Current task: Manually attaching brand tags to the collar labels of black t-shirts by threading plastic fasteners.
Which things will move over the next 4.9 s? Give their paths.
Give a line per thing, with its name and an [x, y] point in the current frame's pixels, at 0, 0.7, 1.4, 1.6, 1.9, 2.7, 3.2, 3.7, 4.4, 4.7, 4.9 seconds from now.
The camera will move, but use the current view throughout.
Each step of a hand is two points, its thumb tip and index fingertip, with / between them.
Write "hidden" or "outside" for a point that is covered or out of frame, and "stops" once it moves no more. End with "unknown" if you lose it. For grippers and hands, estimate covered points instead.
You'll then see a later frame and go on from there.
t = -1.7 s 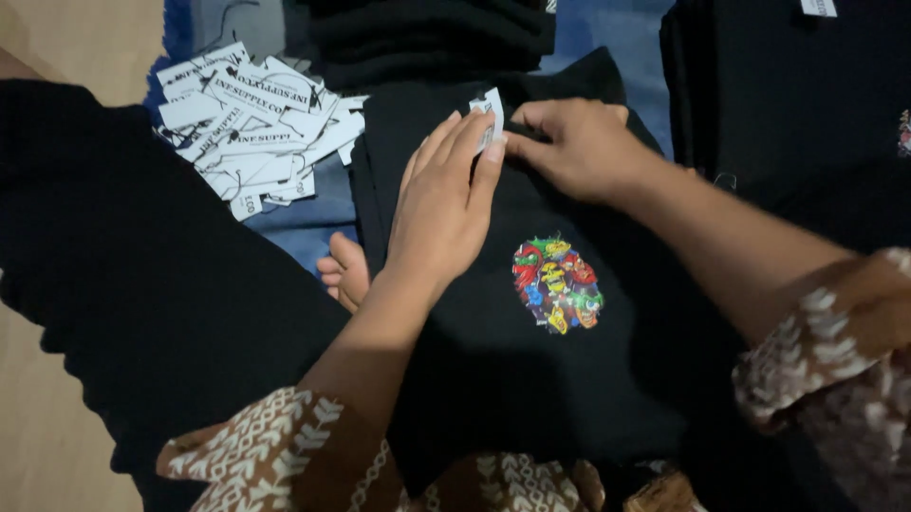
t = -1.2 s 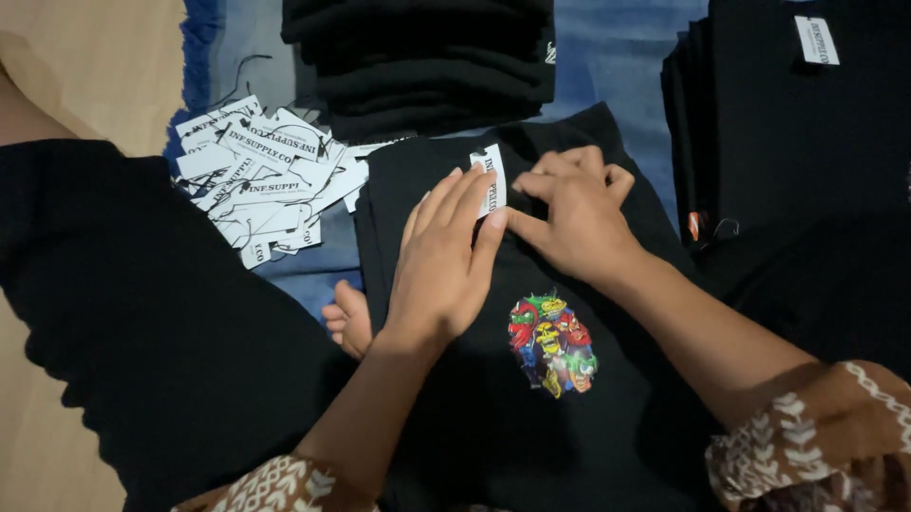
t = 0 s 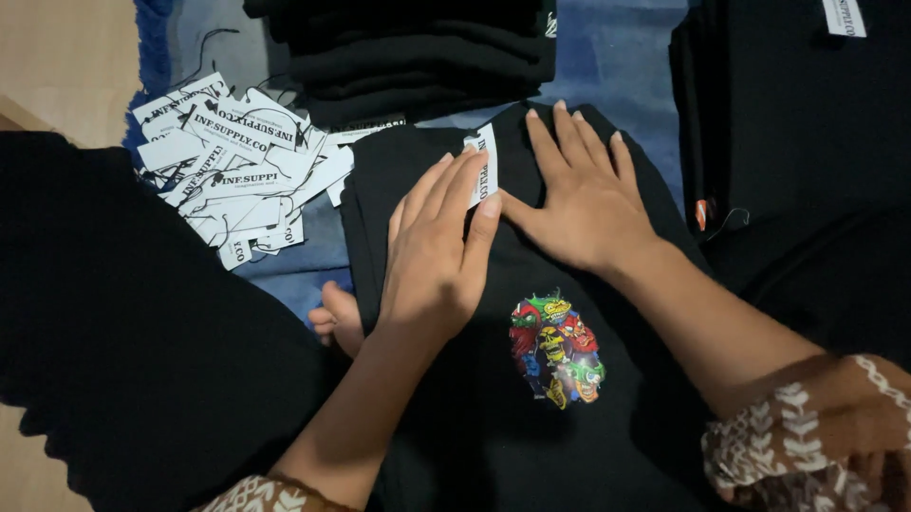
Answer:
black t-shirt with colorful cartoon print: [538, 324] [542, 328] [539, 323] [539, 320] [538, 324] [552, 326] [550, 326] [548, 327] [535, 326] [535, 326] [517, 317]
white brand hang tag: [483, 165] [486, 165] [495, 168] [489, 169] [485, 176] [500, 166] [502, 166] [516, 179] [496, 182] stops
left hand: [492, 208]/[482, 159] [493, 208]/[487, 158] [512, 210]/[485, 140] [525, 220]/[505, 161] [520, 217]/[496, 147] [513, 205]/[504, 157] [511, 203]/[505, 156] [521, 217]/[517, 167] [458, 194]/[418, 143] [396, 207]/[342, 182] [385, 199]/[339, 208]
right hand: [501, 197]/[540, 120] [507, 196]/[501, 158] [560, 153]/[557, 117] [546, 149]/[554, 110] [560, 133]/[578, 99] [541, 180]/[518, 140] [538, 189]/[519, 158] [535, 193]/[521, 168] [555, 157]/[588, 101] [584, 154]/[622, 122] [579, 154]/[635, 147]

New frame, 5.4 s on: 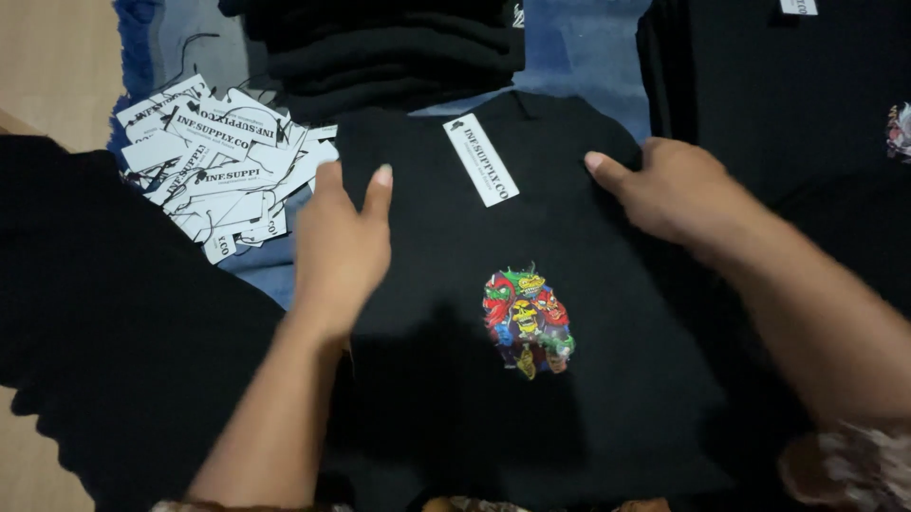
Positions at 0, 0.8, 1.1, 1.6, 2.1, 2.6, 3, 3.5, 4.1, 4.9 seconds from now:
white brand hang tag: [481, 159] [503, 159] [507, 161] [492, 124] [494, 127] [495, 130] [493, 136] [493, 131] [493, 128] [495, 153]
left hand: [376, 170]/[340, 174] [511, 165]/[491, 116] [546, 228]/[494, 129] [482, 149]/[496, 123] [487, 151]/[497, 124] [486, 152]/[497, 127] [481, 148]/[497, 131] [479, 146]/[499, 132] [476, 141]/[495, 119] [526, 186]/[491, 128]
right hand: [586, 167]/[640, 179] [544, 150]/[523, 125] [549, 160]/[520, 142] [551, 179]/[509, 121] [531, 183]/[497, 146] [484, 170]/[503, 152] [481, 166]/[502, 160] [486, 166]/[497, 158] [483, 169]/[495, 150] [534, 176]/[560, 105]

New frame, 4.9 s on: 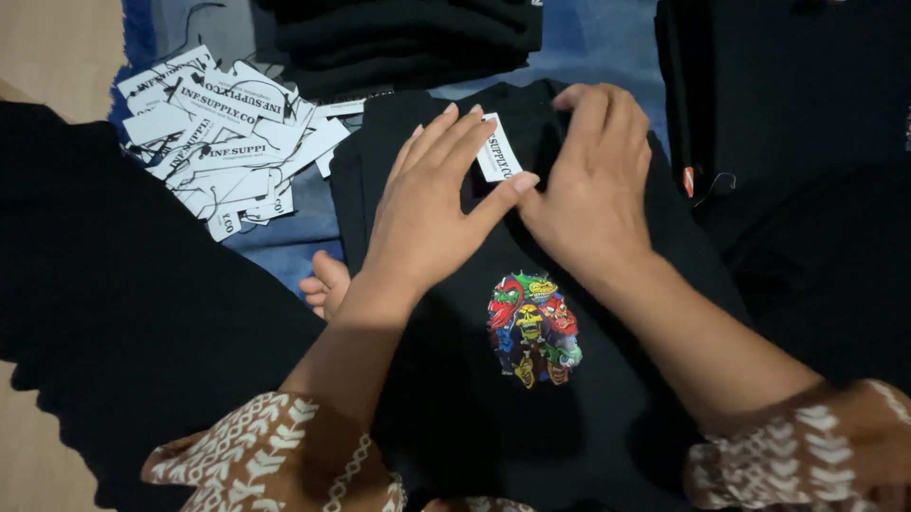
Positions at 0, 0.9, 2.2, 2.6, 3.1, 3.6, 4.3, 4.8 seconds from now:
black t-shirt with colorful cartoon print: [521, 302] [524, 298] [509, 306] [490, 285] [490, 275] [513, 265] [676, 202] [721, 151]
white brand hang tag: [495, 149] [490, 147] [479, 154] [442, 126] [443, 116] [470, 105] outside outside
left hand: [527, 183]/[491, 124] [406, 148]/[348, 127] [400, 157]/[343, 171] [353, 143]/[326, 152] [356, 142]/[315, 148] [376, 124]/[351, 127] [522, 10]/[510, 12] outside
right hand: [534, 173]/[562, 101] [613, 121]/[660, 107] [583, 150]/[639, 150] [564, 151]/[611, 152] [568, 153]/[609, 146] [606, 128]/[628, 114] [849, 40]/[860, 29] outside

